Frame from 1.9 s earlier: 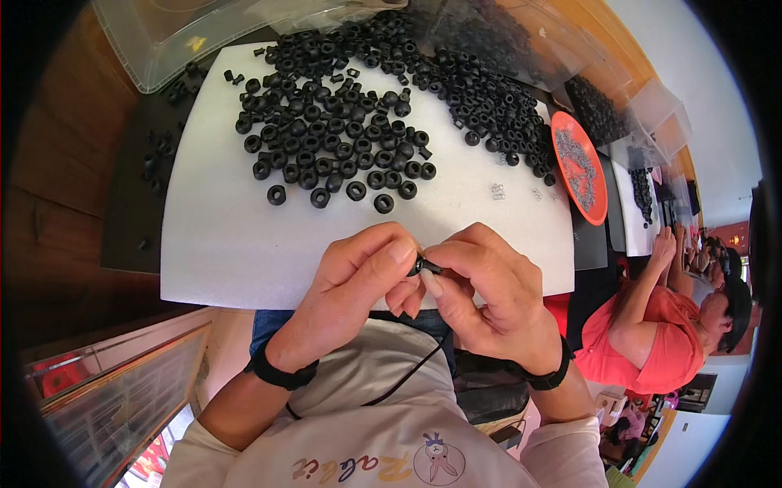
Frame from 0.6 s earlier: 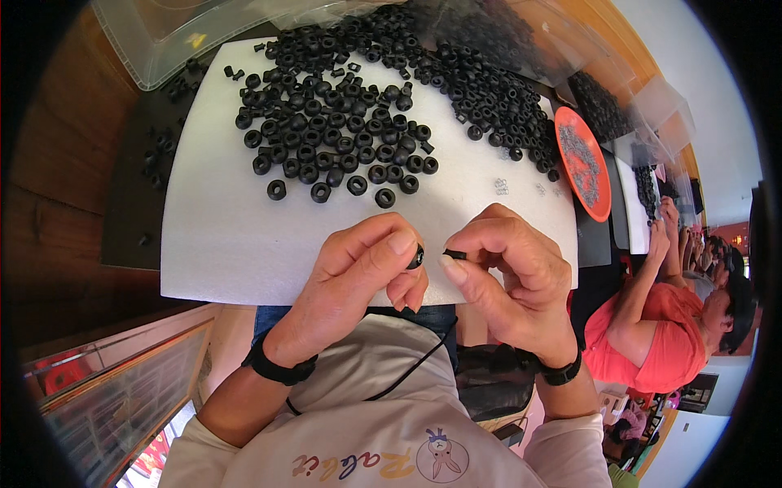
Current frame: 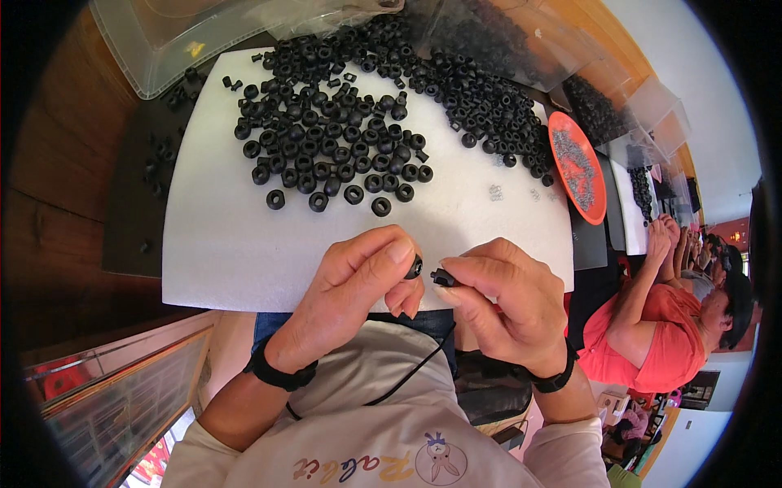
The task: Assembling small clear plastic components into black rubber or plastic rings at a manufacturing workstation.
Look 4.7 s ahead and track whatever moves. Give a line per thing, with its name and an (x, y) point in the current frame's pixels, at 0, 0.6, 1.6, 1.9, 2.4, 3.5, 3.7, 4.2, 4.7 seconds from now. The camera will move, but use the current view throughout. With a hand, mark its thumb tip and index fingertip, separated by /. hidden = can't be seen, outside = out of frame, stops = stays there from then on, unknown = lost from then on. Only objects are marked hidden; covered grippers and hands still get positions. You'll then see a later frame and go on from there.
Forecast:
small black plastic plunger: (444, 278) (436, 283) hidden hidden hidden (420, 286) (420, 293) hidden hidden
left hand: (402, 239)/(405, 281) (401, 241)/(411, 288) (420, 276)/(415, 313) (417, 268)/(415, 314) (420, 264)/(409, 316) (399, 231)/(410, 288) (401, 236)/(413, 293) (420, 266)/(418, 304) (421, 272)/(419, 310)
right hand: (442, 291)/(449, 262) (432, 303)/(448, 273) (420, 336)/(428, 280) (417, 326)/(423, 286) (407, 321)/(419, 282) (417, 298)/(426, 260) (422, 306)/(429, 269) (413, 317)/(404, 269) (410, 323)/(400, 269)

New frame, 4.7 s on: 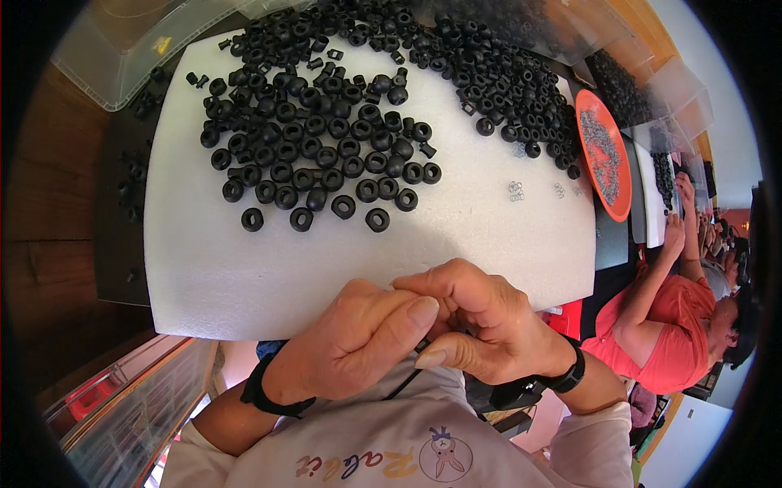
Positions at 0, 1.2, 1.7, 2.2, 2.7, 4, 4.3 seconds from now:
black plastic ball-shaped ring: hidden (406, 303) (407, 305) (408, 310) (406, 310) (415, 319) (414, 318)
small black plastic plunger: hidden (453, 308) (445, 323) (435, 317) (428, 325) (427, 331) (435, 335)
left hand: (424, 310)/(422, 342) (392, 263)/(391, 321) (389, 265)/(392, 324) (392, 269)/(396, 323) (393, 268)/(403, 317) (401, 284)/(408, 322) (402, 289)/(408, 324)
right hand: (411, 363)/(401, 299) (456, 324)/(460, 308) (450, 337)/(451, 315) (447, 325)/(448, 318) (431, 334)/(439, 326) (417, 346)/(436, 325) (424, 349)/(444, 330)

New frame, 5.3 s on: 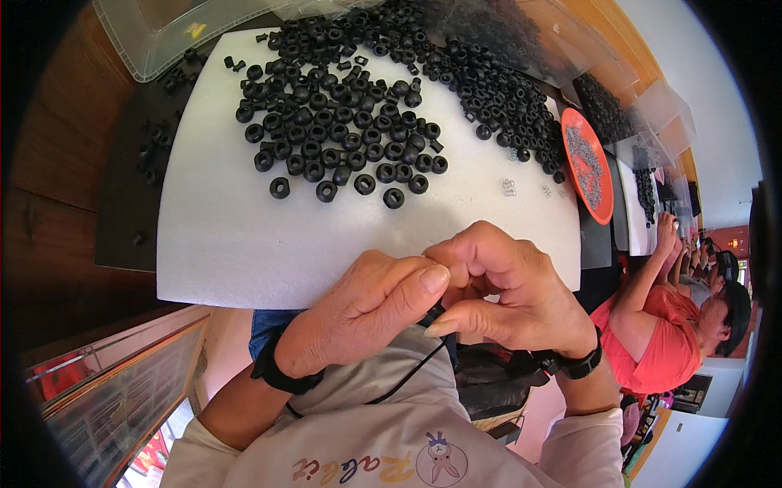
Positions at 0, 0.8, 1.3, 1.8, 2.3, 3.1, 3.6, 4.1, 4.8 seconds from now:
black plastic ball-shaped ring: hidden hidden (456, 262) outside hidden hidden hidden hidden hidden
left hand: (441, 272)/(443, 297) (440, 255)/(443, 293) (418, 235)/(426, 285) (438, 259)/(418, 302) (464, 263)/(437, 288) (466, 256)/(434, 284) (463, 262)/(429, 288) (451, 275)/(425, 308) (437, 275)/(417, 301)
right hand: (438, 334)/(430, 266) (426, 312)/(419, 258) (443, 299)/(453, 239) (606, 4)/(600, 3) (649, 235)/(664, 200) (612, 231)/(625, 199) (630, 231)/(648, 205) (634, 220)/(605, 182) (486, 112)/(481, 83)

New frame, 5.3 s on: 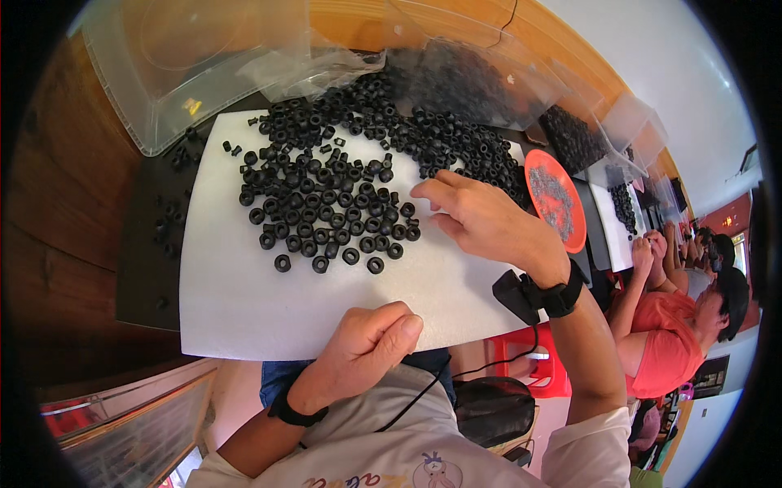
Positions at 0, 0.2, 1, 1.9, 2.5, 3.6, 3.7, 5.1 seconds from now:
black plastic ball-shaped ring: (407, 210) (412, 216) (420, 286) (395, 300) (406, 310) (406, 310) (406, 310) (392, 293)
left hand: (415, 321)/(399, 349) (413, 314)/(397, 349) (410, 301)/(414, 296) (385, 293)/(406, 292) (398, 305)/(412, 311) (398, 306)/(409, 311) (397, 306)/(409, 311) (375, 286)/(403, 286)
right hand: (442, 222)/(427, 201) (434, 225)/(424, 211) (427, 302)/(431, 278) (464, 300)/(453, 269) (495, 224)/(486, 203) (476, 215)/(473, 207) (475, 215)/(472, 207) (418, 303)/(414, 288)

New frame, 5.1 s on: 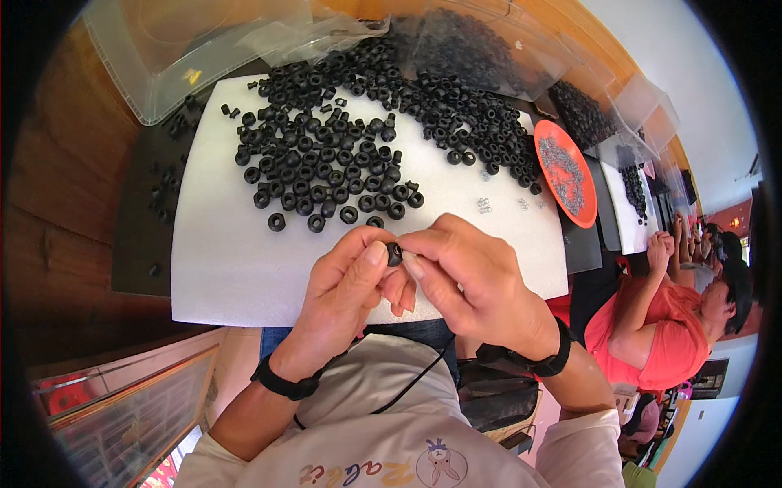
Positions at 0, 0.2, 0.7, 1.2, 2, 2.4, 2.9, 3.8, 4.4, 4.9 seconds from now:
black plastic ball-shaped ring: (392, 254) (394, 252) (399, 265) (415, 278) (401, 274) (404, 276) (398, 269) (395, 278) (402, 291) (405, 291)
small black plastic plunger: (390, 121) (390, 121) (390, 121) (390, 121) (390, 121) (391, 131) (413, 136) (428, 286) (428, 296) (411, 300)
black plastic ball-shaped ring: (387, 134) (387, 134) (387, 134) (389, 133) (415, 154) stops
small silvery spring: (402, 253) (402, 257) (401, 266) hidden hidden hidden (401, 267) (400, 277) hidden hidden
left hand: (373, 244)/(404, 246) (372, 241)/(404, 246) (382, 253)/(411, 251) (404, 270)/(416, 280) (392, 264)/(406, 273) (394, 261)/(408, 274) (385, 250)/(404, 269) (381, 252)/(402, 283) (394, 261)/(403, 299) (394, 263)/(408, 295)
right hand: (419, 264)/(415, 246) (423, 285)/(403, 246) (409, 280)/(394, 242) (409, 147)/(390, 122) (433, 157)/(413, 141) (415, 138)/(404, 130) (427, 149)/(426, 143) (437, 297)/(442, 274) (438, 304)/(436, 286) (419, 318)/(423, 294)

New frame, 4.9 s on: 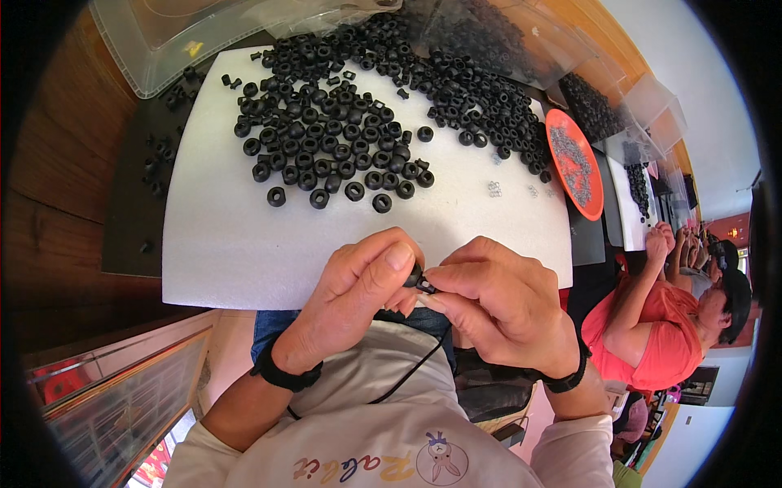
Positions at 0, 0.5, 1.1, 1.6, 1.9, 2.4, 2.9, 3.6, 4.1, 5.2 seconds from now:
left hand: (404, 244)/(415, 280) (399, 243)/(413, 283) (418, 253)/(418, 286) (420, 257)/(427, 301) (411, 243)/(423, 296) (416, 245)/(418, 286) (417, 254)/(420, 293) (421, 266)/(431, 304) (420, 255)/(427, 290) (415, 265)/(415, 304)
right hand: (428, 305)/(434, 279) (436, 296)/(444, 269) (438, 305)/(445, 281) (430, 323)/(421, 247) (423, 326)/(415, 263) (425, 314)/(445, 281) (428, 316)/(446, 283) (418, 322)/(410, 271) (409, 307)/(407, 251) (562, 66)/(558, 58)

